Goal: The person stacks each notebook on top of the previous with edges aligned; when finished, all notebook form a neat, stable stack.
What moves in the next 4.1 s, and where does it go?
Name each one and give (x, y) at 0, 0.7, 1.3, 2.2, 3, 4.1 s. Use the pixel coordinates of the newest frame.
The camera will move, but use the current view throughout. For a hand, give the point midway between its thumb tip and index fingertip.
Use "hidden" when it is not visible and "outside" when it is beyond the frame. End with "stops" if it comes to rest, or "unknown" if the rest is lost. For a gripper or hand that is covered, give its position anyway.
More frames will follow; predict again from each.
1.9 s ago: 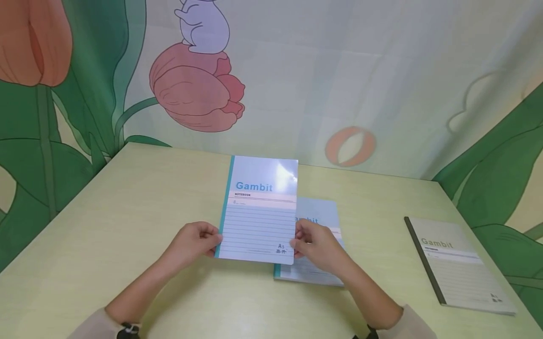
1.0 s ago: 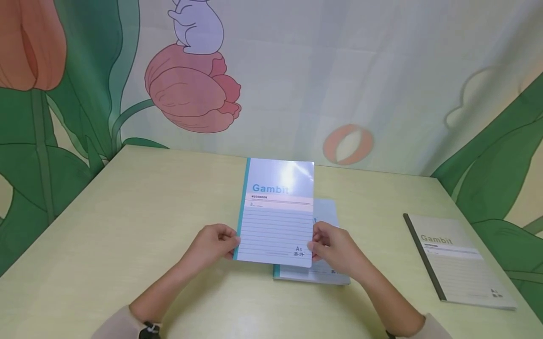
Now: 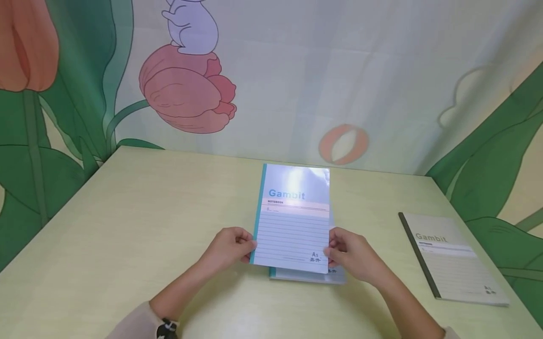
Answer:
light blue notebook with teal spine: (292, 218) (304, 222) (309, 226) (308, 233) stops
left hand: (257, 239) (269, 242) (274, 246) (275, 250) stops
right hand: (320, 242) (332, 244) (337, 247) (335, 251) (336, 254) (337, 258)

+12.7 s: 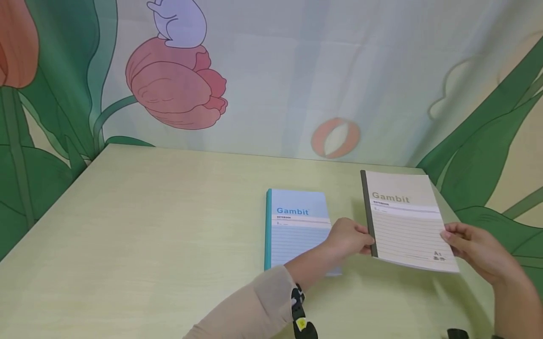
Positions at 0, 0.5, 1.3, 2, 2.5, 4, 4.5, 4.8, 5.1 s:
beige notebook with black spine: (406, 219) (398, 217) (372, 215) (352, 212) (339, 211) (306, 217) (305, 222) stops
left hand: (364, 234) (358, 234) (331, 232) (314, 231) (301, 230) (271, 236) (270, 239) stops

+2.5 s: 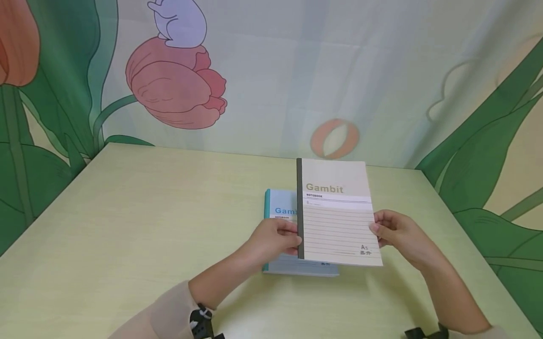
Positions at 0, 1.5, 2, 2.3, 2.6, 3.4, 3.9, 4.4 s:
beige notebook with black spine: (337, 211) (304, 217) (303, 222) (304, 224) stops
left hand: (299, 230) (269, 236) (268, 239) stops
right hand: (360, 221) (330, 223) (328, 227) (328, 229) (328, 231) stops

